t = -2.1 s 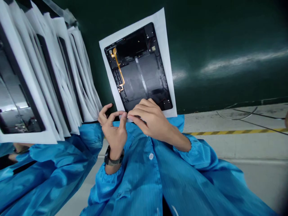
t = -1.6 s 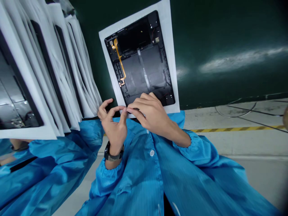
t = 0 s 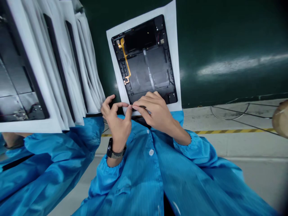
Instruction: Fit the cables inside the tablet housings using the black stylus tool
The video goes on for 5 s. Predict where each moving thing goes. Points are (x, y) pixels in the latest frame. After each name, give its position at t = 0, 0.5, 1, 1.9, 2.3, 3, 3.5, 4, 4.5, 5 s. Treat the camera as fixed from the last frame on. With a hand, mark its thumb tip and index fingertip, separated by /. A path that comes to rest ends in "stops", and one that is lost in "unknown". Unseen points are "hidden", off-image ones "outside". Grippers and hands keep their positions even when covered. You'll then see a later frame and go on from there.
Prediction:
black stylus tool: (145, 110) (146, 103) (140, 101) (146, 99) (149, 97) (152, 97) (155, 95) (155, 96) (157, 98) (155, 99)
left hand: (130, 106)/(128, 107) (126, 111)/(126, 107) (129, 116)/(132, 110) (127, 112)/(132, 106) (129, 113)/(142, 107) (128, 113)/(140, 107) (130, 113)/(142, 107) (131, 113)/(143, 107) (131, 112)/(144, 106) (137, 112)/(147, 104)
right hand: (133, 107)/(132, 109) (137, 102)/(135, 107) (134, 101)/(134, 105) (140, 99)/(140, 105) (141, 98)/(142, 104) (146, 96)/(146, 103) (147, 95)/(148, 102) (148, 96)/(148, 102) (150, 97)/(149, 103) (149, 98)/(149, 103)

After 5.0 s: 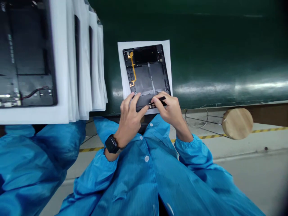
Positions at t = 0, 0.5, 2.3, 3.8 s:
black tablet housing on a white sheet: (147, 76) (147, 76) (133, 96) hidden
black stylus tool: (159, 100) (204, 91) hidden hidden
left hand: (140, 112)/(149, 106) (130, 120)/(133, 119) (119, 116)/(126, 111) unknown
right hand: (155, 99)/(153, 104) (198, 86)/(188, 97) unknown

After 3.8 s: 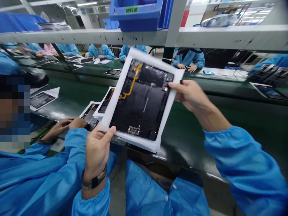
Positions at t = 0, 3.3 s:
black tablet housing on a white sheet: (142, 101) (144, 116)
left hand: (117, 127)/(113, 124) (203, 178)/(190, 176)
right hand: (168, 85)/(175, 92) (184, 118)/(184, 119)

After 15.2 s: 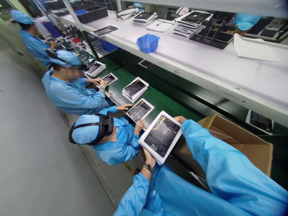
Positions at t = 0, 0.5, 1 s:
black tablet housing on a white sheet: (162, 135) (166, 131) (166, 131)
stack of tablet housings with white sheets: (161, 139) (165, 135) (165, 134)
left hand: (144, 143)/(152, 139) (149, 136)/(158, 135) (150, 137)/(157, 135)

